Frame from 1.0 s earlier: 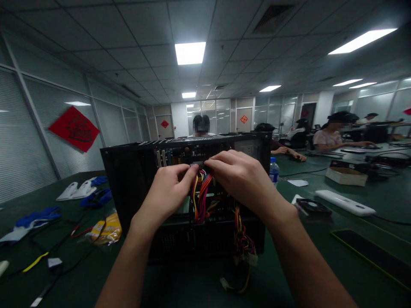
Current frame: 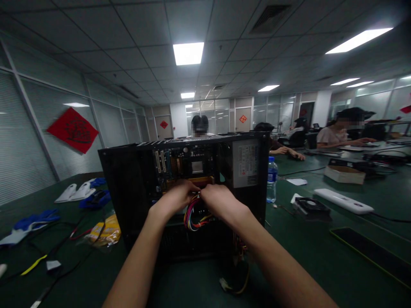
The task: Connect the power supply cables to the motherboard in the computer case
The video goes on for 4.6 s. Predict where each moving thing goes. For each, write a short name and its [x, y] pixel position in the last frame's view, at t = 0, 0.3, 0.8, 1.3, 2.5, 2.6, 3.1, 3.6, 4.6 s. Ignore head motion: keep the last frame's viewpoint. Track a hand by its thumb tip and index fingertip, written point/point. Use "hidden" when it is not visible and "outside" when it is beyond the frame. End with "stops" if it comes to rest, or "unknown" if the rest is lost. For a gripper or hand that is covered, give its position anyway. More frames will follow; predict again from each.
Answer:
left hand: [195, 197]/[205, 199] [195, 196]/[198, 198] [193, 196]/[195, 197] [196, 202]/[193, 203] [194, 198]/[191, 199] [194, 197]/[192, 199] [191, 199]/[188, 208] stops

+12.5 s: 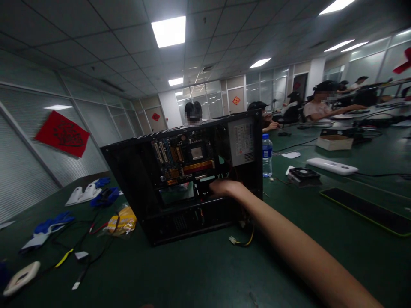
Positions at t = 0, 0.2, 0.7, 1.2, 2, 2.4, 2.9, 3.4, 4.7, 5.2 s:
multicolored power cable bundle with black connector: [207, 190] [201, 190] [183, 195] [209, 199] [197, 170] [203, 171] [202, 170] [201, 174] [211, 162] [210, 167]
right hand: [213, 199]/[215, 196] [197, 182]/[205, 189] [189, 169]/[202, 185] [233, 149]/[214, 182] [224, 143]/[212, 175] [222, 143]/[212, 173] [218, 144]/[211, 174] [215, 153]/[198, 175] [212, 143]/[207, 132] [205, 147]/[199, 136]

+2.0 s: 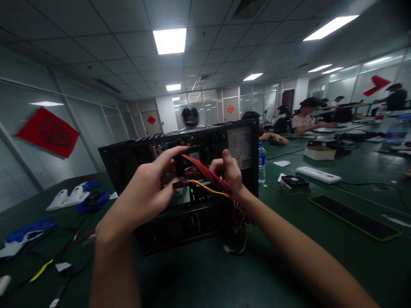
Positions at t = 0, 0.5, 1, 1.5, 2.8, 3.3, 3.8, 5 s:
multicolored power cable bundle with black connector: [199, 174] [206, 175] [205, 174] [205, 177] [216, 166] [214, 170] [214, 164] [198, 196]
left hand: [181, 181]/[189, 151] [184, 184]/[197, 149] [193, 201]/[200, 147] [200, 187]/[204, 151] [207, 171]/[203, 152] [201, 168]/[202, 153] [201, 169]/[204, 154] outside
right hand: [226, 148]/[212, 179] [225, 148]/[213, 177] [220, 149]/[211, 178] [220, 157]/[200, 179] [219, 147]/[212, 136] [210, 151]/[204, 140] [205, 162]/[203, 140] [194, 184]/[197, 183]

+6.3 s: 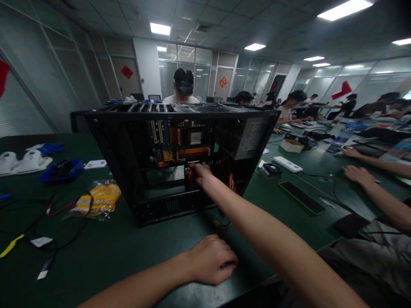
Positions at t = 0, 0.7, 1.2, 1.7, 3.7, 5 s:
right hand: [189, 166]/[193, 162] [198, 163]/[198, 165] stops

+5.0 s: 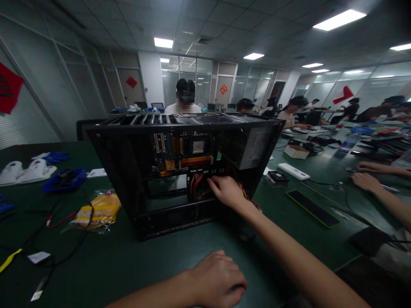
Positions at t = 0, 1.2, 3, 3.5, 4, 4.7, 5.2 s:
multicolored power cable bundle with black connector: [196, 182] [196, 186] [217, 225] [196, 225] [263, 167] [253, 177] [257, 170]
left hand: [242, 298]/[241, 292] [251, 275]/[250, 267] [284, 293]/[289, 257] unknown
right hand: [208, 180]/[211, 188] [193, 196]/[199, 200] [194, 230]/[197, 217] [206, 264]/[215, 244] [307, 163]/[285, 181] [262, 192]/[249, 204] [268, 182]/[256, 197]

